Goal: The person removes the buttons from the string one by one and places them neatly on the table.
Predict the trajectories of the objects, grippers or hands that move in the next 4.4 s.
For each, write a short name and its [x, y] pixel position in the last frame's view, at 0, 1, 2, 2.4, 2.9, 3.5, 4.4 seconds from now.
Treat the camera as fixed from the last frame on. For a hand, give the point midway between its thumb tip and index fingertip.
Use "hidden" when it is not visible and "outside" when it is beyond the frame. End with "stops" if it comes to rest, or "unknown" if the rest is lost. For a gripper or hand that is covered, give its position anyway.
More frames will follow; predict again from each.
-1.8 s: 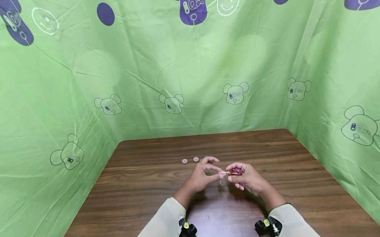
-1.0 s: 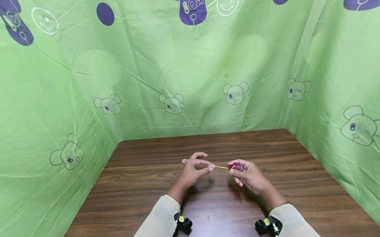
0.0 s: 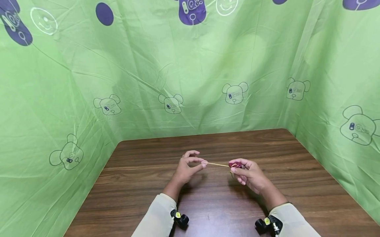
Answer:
left hand: [204, 164] [204, 163] [205, 159] [207, 160] [207, 159] [206, 158] [216, 166]

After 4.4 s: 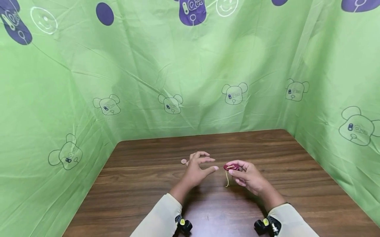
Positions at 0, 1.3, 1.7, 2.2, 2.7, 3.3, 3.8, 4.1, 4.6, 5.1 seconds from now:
yellow string with threaded buttons: [232, 168] [229, 173] [229, 175] [229, 176] [229, 175] [231, 169] stops
dark red button: hidden [223, 173] [223, 175] [222, 177] [220, 176] [214, 173] [208, 171] [206, 170] [202, 169] [199, 168]
left hand: [216, 166] [221, 176] [222, 178] [223, 182] [221, 180] [215, 177] [209, 174] [206, 173] [202, 172] [199, 171]
right hand: [228, 170] [225, 177] [224, 180] [224, 183] [224, 181] [225, 172] [229, 169] stops

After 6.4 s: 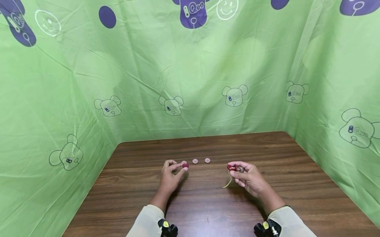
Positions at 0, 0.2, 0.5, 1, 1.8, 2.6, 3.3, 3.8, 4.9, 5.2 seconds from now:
left hand: [184, 168] [184, 169] [184, 170] [182, 170] [183, 171] [183, 171] [181, 167] [203, 169] [221, 173] [222, 176]

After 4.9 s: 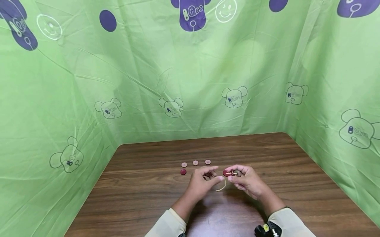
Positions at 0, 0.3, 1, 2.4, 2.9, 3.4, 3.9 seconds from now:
dark red button: [226, 173] [225, 174] [224, 177] [215, 173] [212, 172] [210, 172] [208, 171]
left hand: [221, 175] [222, 178] [224, 181] [215, 176] [212, 175] [210, 175] [207, 175]

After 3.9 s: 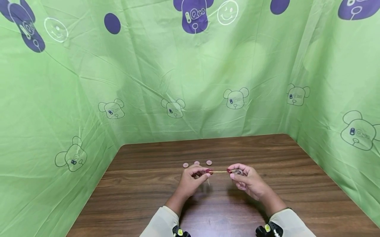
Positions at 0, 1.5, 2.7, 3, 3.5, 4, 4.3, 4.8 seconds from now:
dark red button: [209, 171] [198, 170] stops
left hand: [209, 175] [197, 172] [196, 173] [196, 173] [196, 174] [196, 174] [196, 173] [196, 170]

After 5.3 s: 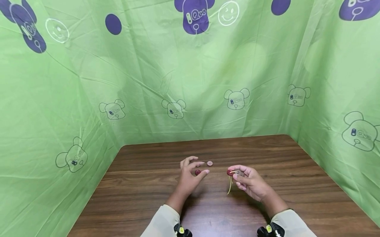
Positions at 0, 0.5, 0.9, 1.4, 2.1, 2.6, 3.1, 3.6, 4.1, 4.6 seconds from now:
dark red button: [230, 172] [229, 173] [228, 174] [227, 176] [226, 178] [225, 178] [221, 175] [217, 174] [215, 172] [212, 171]
left hand: [206, 169] [218, 174] [221, 178] [224, 179] [225, 180] [225, 181] [222, 178] [219, 176] [218, 175] [213, 174]

